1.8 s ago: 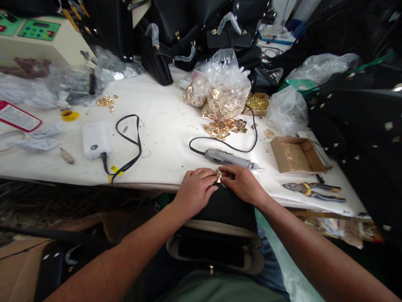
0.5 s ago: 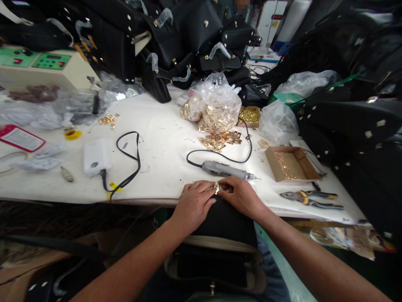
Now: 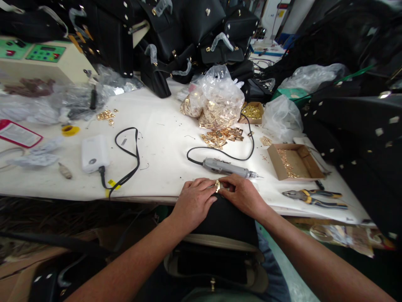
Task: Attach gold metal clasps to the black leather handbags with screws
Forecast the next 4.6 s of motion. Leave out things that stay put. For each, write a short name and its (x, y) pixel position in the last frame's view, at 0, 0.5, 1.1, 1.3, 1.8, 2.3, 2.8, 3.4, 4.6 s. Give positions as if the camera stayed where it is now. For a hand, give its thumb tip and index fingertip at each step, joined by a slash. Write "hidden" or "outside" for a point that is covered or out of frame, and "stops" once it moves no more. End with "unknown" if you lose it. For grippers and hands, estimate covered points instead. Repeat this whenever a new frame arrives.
black leather handbag: (219, 237) (218, 237) (220, 235) (220, 235) (221, 237) (225, 228) (227, 217) (223, 227) (222, 238)
gray electric screwdriver: (227, 168) (227, 168) (227, 168) (227, 168) (227, 168) (227, 168) (225, 167) (305, 126) (283, 149)
left hand: (214, 198)/(220, 190) (214, 198)/(220, 189) (214, 198)/(220, 189) (214, 198)/(220, 190) (213, 198)/(221, 190) (214, 196)/(222, 187) (215, 199)/(221, 188) (217, 199)/(222, 188) (224, 204)/(223, 189)
right hand: (220, 189)/(217, 186) (220, 188)/(216, 185) (219, 188)/(216, 185) (220, 188)/(215, 185) (222, 189)/(218, 189) (231, 184)/(227, 176) (225, 176)/(229, 166) (299, 122)/(295, 128) (269, 139)/(267, 148)

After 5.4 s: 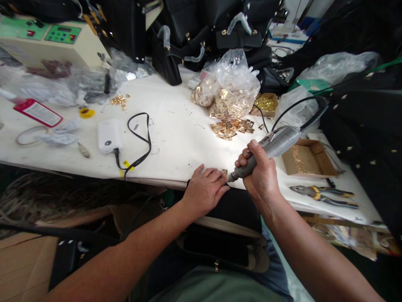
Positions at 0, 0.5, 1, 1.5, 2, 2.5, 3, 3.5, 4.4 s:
black leather handbag: (224, 225) (224, 225) (224, 223) (224, 223) (224, 222) (224, 222) (224, 224) (227, 218) (228, 216)
gray electric screwdriver: (266, 150) (266, 150) (266, 151) (274, 146) (259, 141) (250, 141) (246, 141) (237, 139) (294, 114)
right hand: (252, 141)/(253, 152) (249, 142)/(251, 152) (250, 143)/(251, 153) (257, 137)/(258, 148) (236, 138)/(237, 145) (223, 145)/(228, 153) (222, 149)/(228, 158) (214, 146)/(220, 143) (278, 111)/(279, 122)

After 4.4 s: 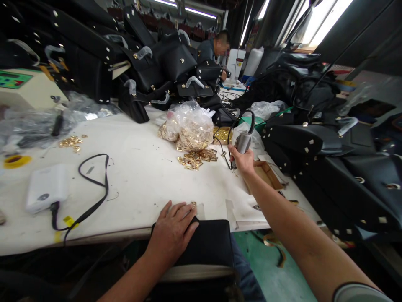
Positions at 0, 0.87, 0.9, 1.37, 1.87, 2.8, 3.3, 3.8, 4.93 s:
black leather handbag: (200, 260) (197, 275) (197, 276) (197, 275) (197, 274) (196, 273) (196, 275) (197, 277) outside
gold metal clasp: (193, 206) (194, 209) (193, 209) (193, 208) (194, 207) hidden hidden hidden (205, 259)
gray electric screwdriver: (241, 147) (214, 182) (213, 183) (213, 182) (214, 182) (211, 182) (207, 191) (206, 187) (205, 200)
left hand: (196, 222)/(198, 212) (200, 227)/(199, 213) (199, 226)/(199, 214) (197, 224)/(198, 214) (197, 224)/(199, 214) (198, 225)/(197, 204) (198, 225)/(196, 210) (198, 225)/(196, 211) (192, 249)/(198, 245)
right hand: (229, 146)/(233, 153) (207, 171)/(208, 180) (206, 171)/(207, 180) (205, 172)/(206, 181) (203, 175)/(206, 185) (195, 182)/(199, 191) (186, 196)/(197, 204) (185, 193)/(192, 198) (212, 271)/(203, 265)

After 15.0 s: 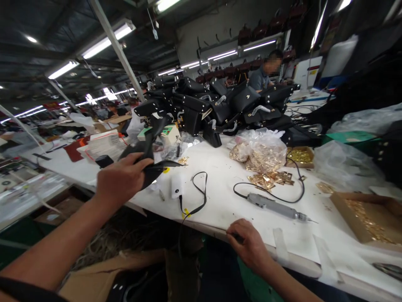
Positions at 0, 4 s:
black leather handbag: (150, 153) (192, 177)
left hand: (138, 171)/(148, 162) outside
right hand: (229, 235)/(228, 238) (229, 234)/(234, 230)

